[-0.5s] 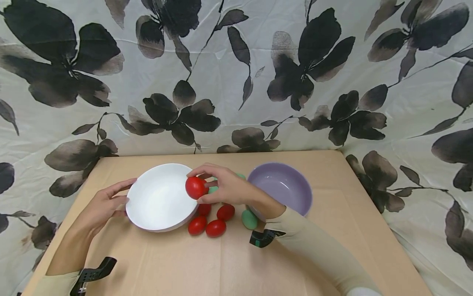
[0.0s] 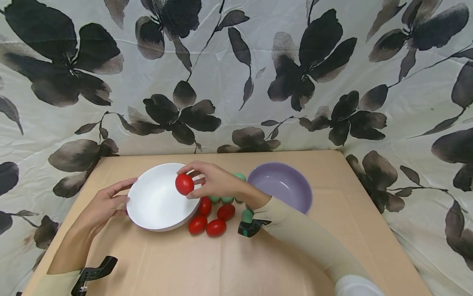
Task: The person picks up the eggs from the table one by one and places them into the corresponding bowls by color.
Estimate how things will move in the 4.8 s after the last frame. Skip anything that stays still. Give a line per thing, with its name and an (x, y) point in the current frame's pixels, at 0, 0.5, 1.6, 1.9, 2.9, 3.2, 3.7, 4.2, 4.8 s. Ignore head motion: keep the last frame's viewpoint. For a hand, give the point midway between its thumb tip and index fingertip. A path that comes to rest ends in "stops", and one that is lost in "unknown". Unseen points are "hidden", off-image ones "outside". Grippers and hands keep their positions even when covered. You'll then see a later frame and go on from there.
red egg: (185, 184) (177, 179) (173, 189) (174, 194) (175, 210) stops
right hand: (180, 187) (173, 181) (169, 193) (170, 198) (182, 190) (189, 184) (199, 174) (204, 174) (204, 184)

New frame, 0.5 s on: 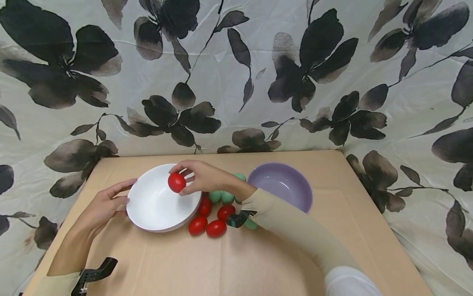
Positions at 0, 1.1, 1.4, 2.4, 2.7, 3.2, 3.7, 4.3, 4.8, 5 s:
red egg: (177, 183) (172, 192) (173, 197) (176, 216) stops
right hand: (172, 184) (168, 196) (170, 201) (182, 193) (189, 187) (199, 177) (204, 177) (204, 187) (202, 190) (201, 190)

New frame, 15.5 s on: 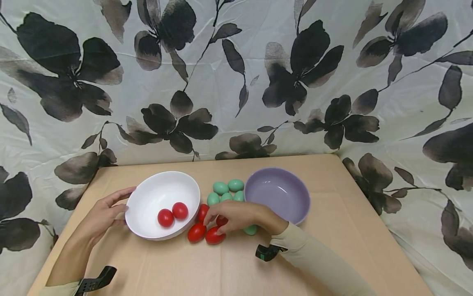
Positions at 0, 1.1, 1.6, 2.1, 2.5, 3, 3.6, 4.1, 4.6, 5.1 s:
red egg: (215, 236) (216, 239) (215, 241) (216, 242) (216, 244) (216, 245) (218, 239) (216, 231) (212, 218) (206, 203)
right hand: (209, 232) (211, 238) (210, 243) (211, 247) (211, 250) (212, 251) (216, 243) (214, 237) (209, 221) (201, 206)

